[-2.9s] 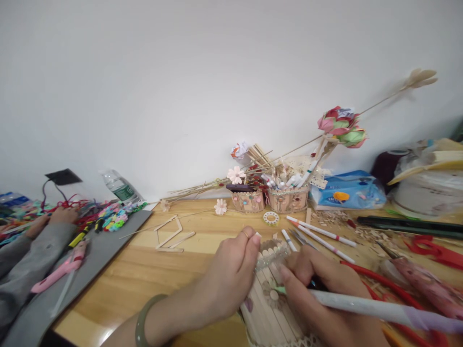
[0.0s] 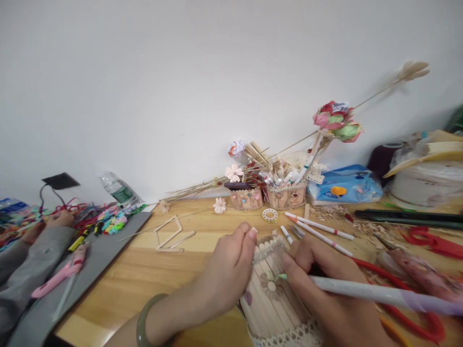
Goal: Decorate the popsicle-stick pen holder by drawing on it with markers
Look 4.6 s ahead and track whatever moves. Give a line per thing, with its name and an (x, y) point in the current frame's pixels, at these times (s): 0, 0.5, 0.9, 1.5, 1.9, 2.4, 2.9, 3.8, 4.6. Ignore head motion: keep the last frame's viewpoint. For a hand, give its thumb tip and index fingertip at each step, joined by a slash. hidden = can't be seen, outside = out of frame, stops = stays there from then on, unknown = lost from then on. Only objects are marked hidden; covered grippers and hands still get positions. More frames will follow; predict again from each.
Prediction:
popsicle-stick pen holder with lace trim: (276, 294) (276, 294) (276, 294) (275, 294) (276, 292) (275, 292) (275, 294) (285, 289) (273, 262)
white marker with green tip and purple end: (369, 292) (370, 293) (367, 299) (365, 296) (366, 292) (367, 295) (386, 292) (395, 281) (350, 274)
left hand: (255, 228)/(256, 251) (254, 229)/(256, 251) (255, 230)/(256, 251) (254, 229)/(255, 250) (253, 229)/(255, 250) (253, 227)/(253, 249) (262, 233)/(257, 253) (267, 249)/(275, 267) (253, 253)/(264, 255)
right hand: (290, 260)/(316, 296) (291, 261)/(319, 301) (289, 265)/(321, 300) (291, 265)/(320, 299) (293, 263)/(321, 300) (292, 264)/(314, 299) (299, 248)/(325, 281) (304, 229)/(312, 237) (283, 247)/(303, 269)

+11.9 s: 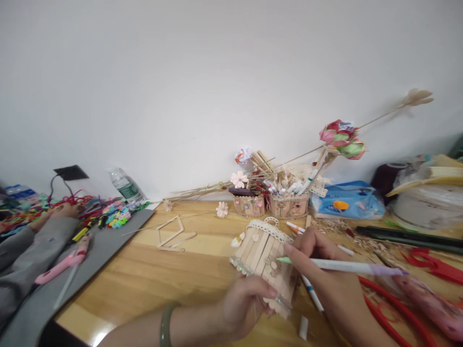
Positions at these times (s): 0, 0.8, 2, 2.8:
white marker with green tip and purple end: (340, 266) (321, 248) stops
left hand: (274, 293)/(283, 284) (266, 279)/(274, 262) (267, 281)/(279, 270) (266, 280)/(279, 267)
right hand: (287, 241)/(310, 264) (272, 233)/(292, 249) stops

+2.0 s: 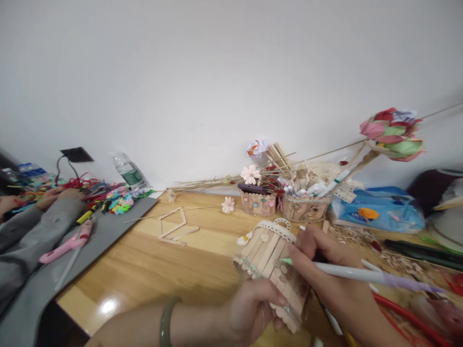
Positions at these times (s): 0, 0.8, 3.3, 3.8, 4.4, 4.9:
popsicle-stick pen holder with lace trim: (273, 270) (274, 269) hidden (259, 263) stops
white marker with green tip and purple end: (358, 275) (358, 271) (386, 310) (382, 303) stops
right hand: (291, 245)/(315, 267) (290, 242)/(313, 267) (299, 262)/(321, 292) (296, 263)/(318, 288) (296, 257)/(316, 280) (295, 257)/(317, 279)

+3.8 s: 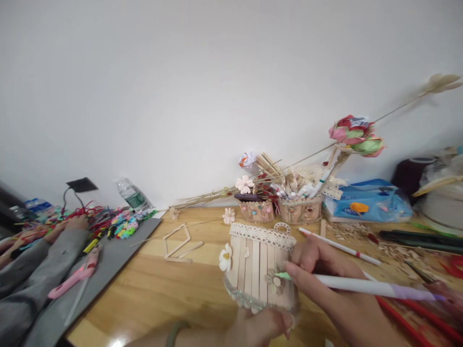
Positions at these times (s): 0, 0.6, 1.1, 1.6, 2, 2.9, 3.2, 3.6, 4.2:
popsicle-stick pen holder with lace trim: (260, 269) (261, 269) (261, 268) (260, 267) (260, 267) (261, 267) (261, 267) (260, 258) (275, 292)
white marker with green tip and purple end: (358, 285) (359, 281) (358, 283) (357, 280) (358, 285) (357, 285) (357, 286) (362, 264) (353, 268)
right hand: (286, 261)/(308, 282) (285, 255)/(306, 275) (286, 256)/(307, 274) (286, 255)/(307, 273) (285, 256)/(308, 276) (285, 259)/(308, 279) (285, 258)/(308, 278) (295, 247)/(318, 261) (284, 253)/(303, 269)

